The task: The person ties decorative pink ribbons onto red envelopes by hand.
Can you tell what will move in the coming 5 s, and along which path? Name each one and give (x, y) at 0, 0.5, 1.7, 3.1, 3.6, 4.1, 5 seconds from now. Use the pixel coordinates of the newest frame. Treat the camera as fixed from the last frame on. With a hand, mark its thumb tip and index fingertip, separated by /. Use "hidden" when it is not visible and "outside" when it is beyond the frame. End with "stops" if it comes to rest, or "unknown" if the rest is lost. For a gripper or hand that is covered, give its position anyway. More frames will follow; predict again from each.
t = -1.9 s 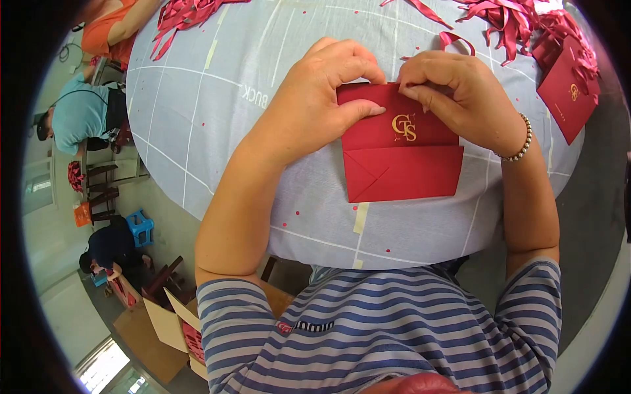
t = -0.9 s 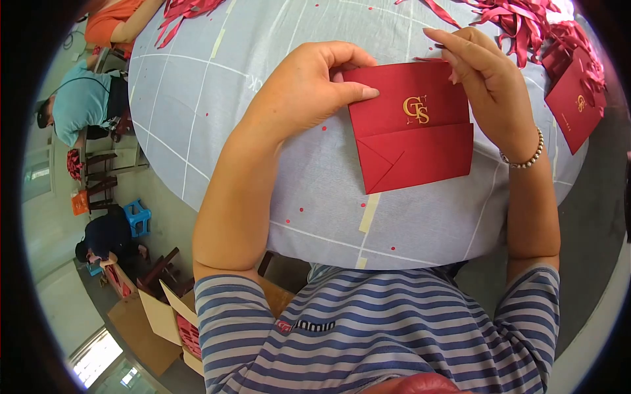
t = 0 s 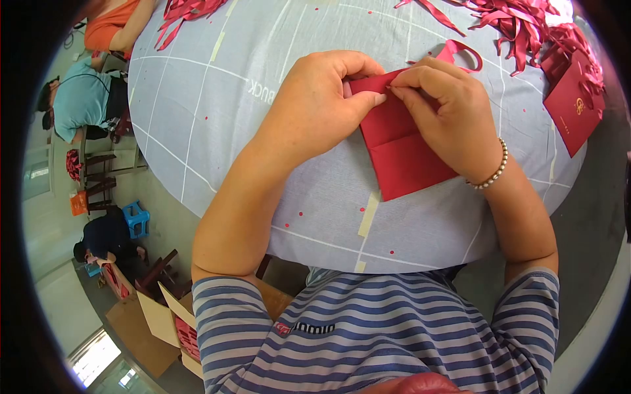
red paper gift bag with gold logo: (410, 136) (414, 139) (446, 135) (413, 137) (413, 139) (414, 140) (403, 131)
pink satin ribbon: (459, 50) (462, 55) (431, 86) (399, 103) (458, 55) (440, 105) (426, 110)
left hand: (378, 99)/(381, 84) (380, 100)/(383, 89) (403, 106)/(413, 88) (380, 99)/(395, 84) (385, 90)/(385, 86) (382, 118)/(382, 101) (396, 100)/(388, 87)
right hand: (403, 91)/(403, 86) (401, 93)/(402, 93) (430, 76)/(435, 75) (419, 125)/(410, 95) (512, 69)/(486, 55) (466, 43)/(445, 42) (434, 71)/(427, 61)

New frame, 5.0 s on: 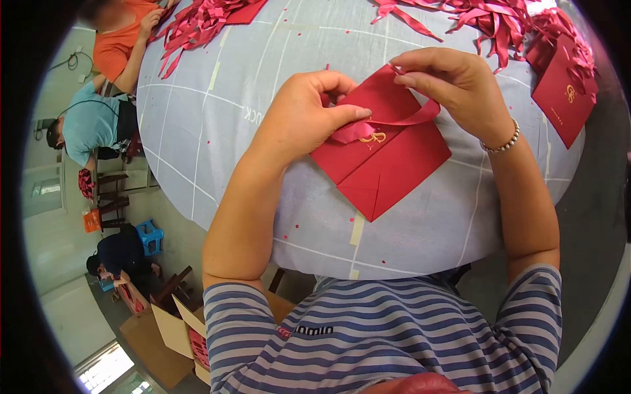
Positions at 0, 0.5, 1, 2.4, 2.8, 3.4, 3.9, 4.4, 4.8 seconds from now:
red paper gift bag with gold logo: (381, 144) (372, 141) (373, 149) (398, 193) (396, 197) (386, 205) (419, 225) (385, 209) (373, 204)
pink satin ribbon: (399, 121) (364, 128) (363, 140) (414, 127) (411, 130) (398, 137) (413, 166) (404, 114) (355, 78)
left hand: (370, 116)/(364, 104) (360, 101)/(353, 99) (359, 110)/(350, 105) (392, 175)/(398, 168) (395, 176)/(398, 163) (390, 177)/(395, 167) (405, 206)/(416, 197) (391, 147)/(385, 154) (309, 136)/(316, 112)
right hand: (403, 83)/(397, 75) (385, 92)/(384, 84) (386, 101)/(391, 98) (335, 58)/(344, 102) (327, 89)/(321, 108) (317, 80)/(332, 99) (311, 118)/(345, 146) (354, 51)/(373, 69) (457, 34)/(448, 39)

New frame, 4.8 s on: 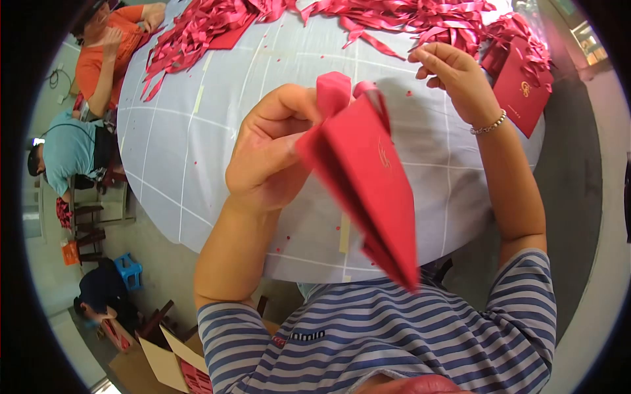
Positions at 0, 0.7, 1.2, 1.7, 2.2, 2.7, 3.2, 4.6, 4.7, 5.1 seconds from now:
red paper gift bag with gold logo: (367, 185) (380, 168) (380, 171) (378, 167) (377, 165) (373, 170) (373, 159) (365, 160) stops
pink satin ribbon: (347, 91) (349, 108) (350, 108) (342, 105) (334, 103) (324, 99) (334, 94) stops
pink satin ribbon: (375, 42) (375, 42) (368, 40) (376, 50) (377, 46) (375, 68) (378, 66) (378, 77) stops
left hand: (312, 137)/(319, 117) (340, 136)/(330, 110) (346, 150)/(339, 130) (345, 151)/(340, 135) (343, 148)/(335, 137) (343, 146)/(335, 131) (335, 147)/(333, 123) (333, 141)/(330, 118) stops
right hand: (418, 52)/(410, 58) (397, 49)/(401, 48) (391, 60)/(397, 58) (373, 108)/(372, 106) (385, 91)/(382, 87) (372, 136)/(372, 130) (376, 115)/(364, 105) (356, 138)/(348, 128) (356, 133)/(350, 124) (354, 130)/(354, 125)

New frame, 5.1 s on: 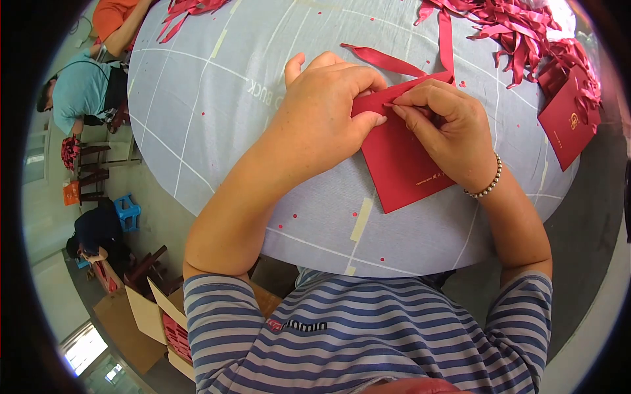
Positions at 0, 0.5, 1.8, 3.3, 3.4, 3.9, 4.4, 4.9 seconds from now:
red paper gift bag with gold logo: (406, 152) (405, 164) (430, 142) (416, 153) (415, 153) (412, 153) (403, 133) (410, 139)
pink satin ribbon: (385, 61) (376, 61) (389, 59) (392, 45) (384, 42) (383, 49) (361, 34) (364, 41)
pink satin ribbon: (446, 59) (445, 64) (426, 112) (446, 116) (451, 99) (447, 72) (422, 146) (414, 149)
left hand: (375, 118)/(378, 91) (376, 117)/(381, 97) (384, 110)/(390, 109) (422, 82)/(415, 85) (424, 84)/(416, 84) (410, 102)/(401, 102) (391, 84)/(388, 75) (396, 91)/(394, 76)
right hand: (400, 112)/(402, 106) (392, 109)/(390, 102) (410, 96)/(415, 99) (489, 35)/(464, 44) (494, 31)/(467, 36) (492, 29)/(465, 27) (436, 78)/(431, 79) (424, 87)/(424, 80)

